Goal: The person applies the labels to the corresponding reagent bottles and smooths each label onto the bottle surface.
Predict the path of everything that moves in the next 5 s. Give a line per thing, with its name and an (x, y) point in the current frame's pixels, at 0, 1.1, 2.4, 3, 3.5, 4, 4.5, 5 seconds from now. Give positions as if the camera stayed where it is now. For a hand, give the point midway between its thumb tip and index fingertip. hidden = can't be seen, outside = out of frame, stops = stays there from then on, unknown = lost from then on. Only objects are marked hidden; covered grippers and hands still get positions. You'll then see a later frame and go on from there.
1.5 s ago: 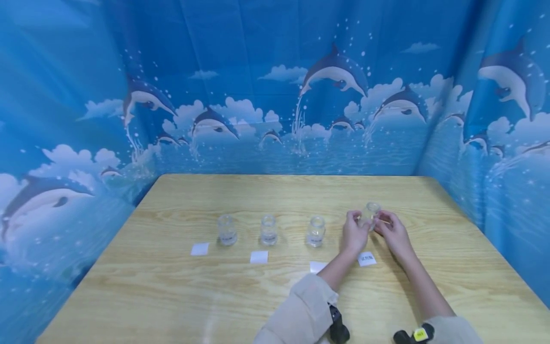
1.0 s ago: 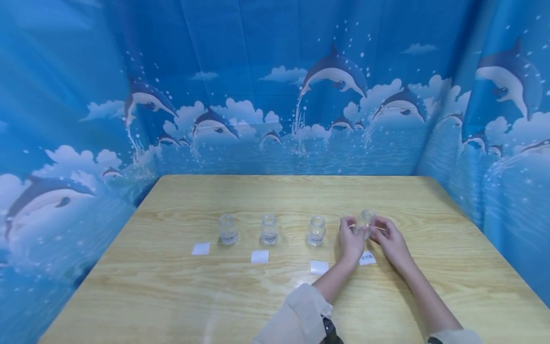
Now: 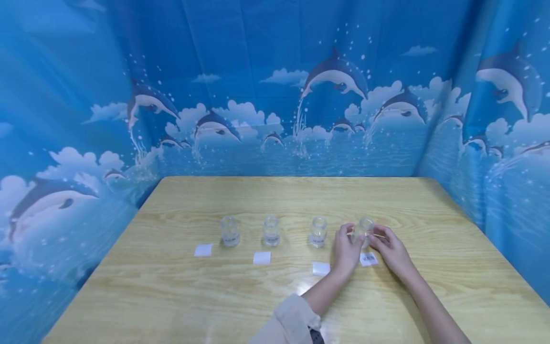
left hand: (359, 232) (360, 262) (362, 254) (365, 252) (366, 255) (363, 255) (363, 253) (364, 249)
right hand: (372, 232) (370, 262) (370, 254) stops

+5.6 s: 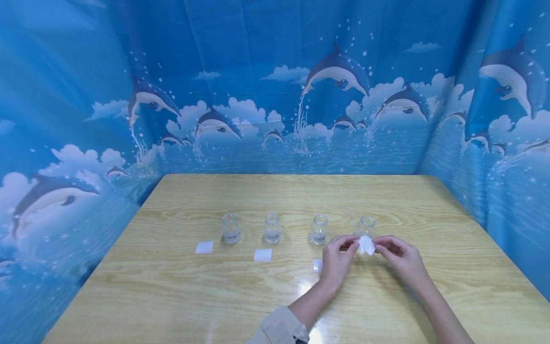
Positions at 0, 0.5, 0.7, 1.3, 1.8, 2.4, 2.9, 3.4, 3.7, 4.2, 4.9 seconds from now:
white label with handwriting: (369, 246) (381, 244) (387, 240) (383, 242) (369, 247) (366, 243) (367, 242) (369, 244) (368, 243) (367, 239) (365, 238)
white label backing paper: (361, 246) (363, 243) (367, 251) (369, 264) stops
left hand: (359, 241) (357, 240) (362, 246) (364, 259) (371, 256) (364, 247) (355, 240) (361, 245) (361, 244) (361, 241) (359, 238)
right hand: (376, 245) (390, 241) (396, 240) (392, 241) (375, 245) (374, 243) (373, 246) (378, 244) (376, 244) stops

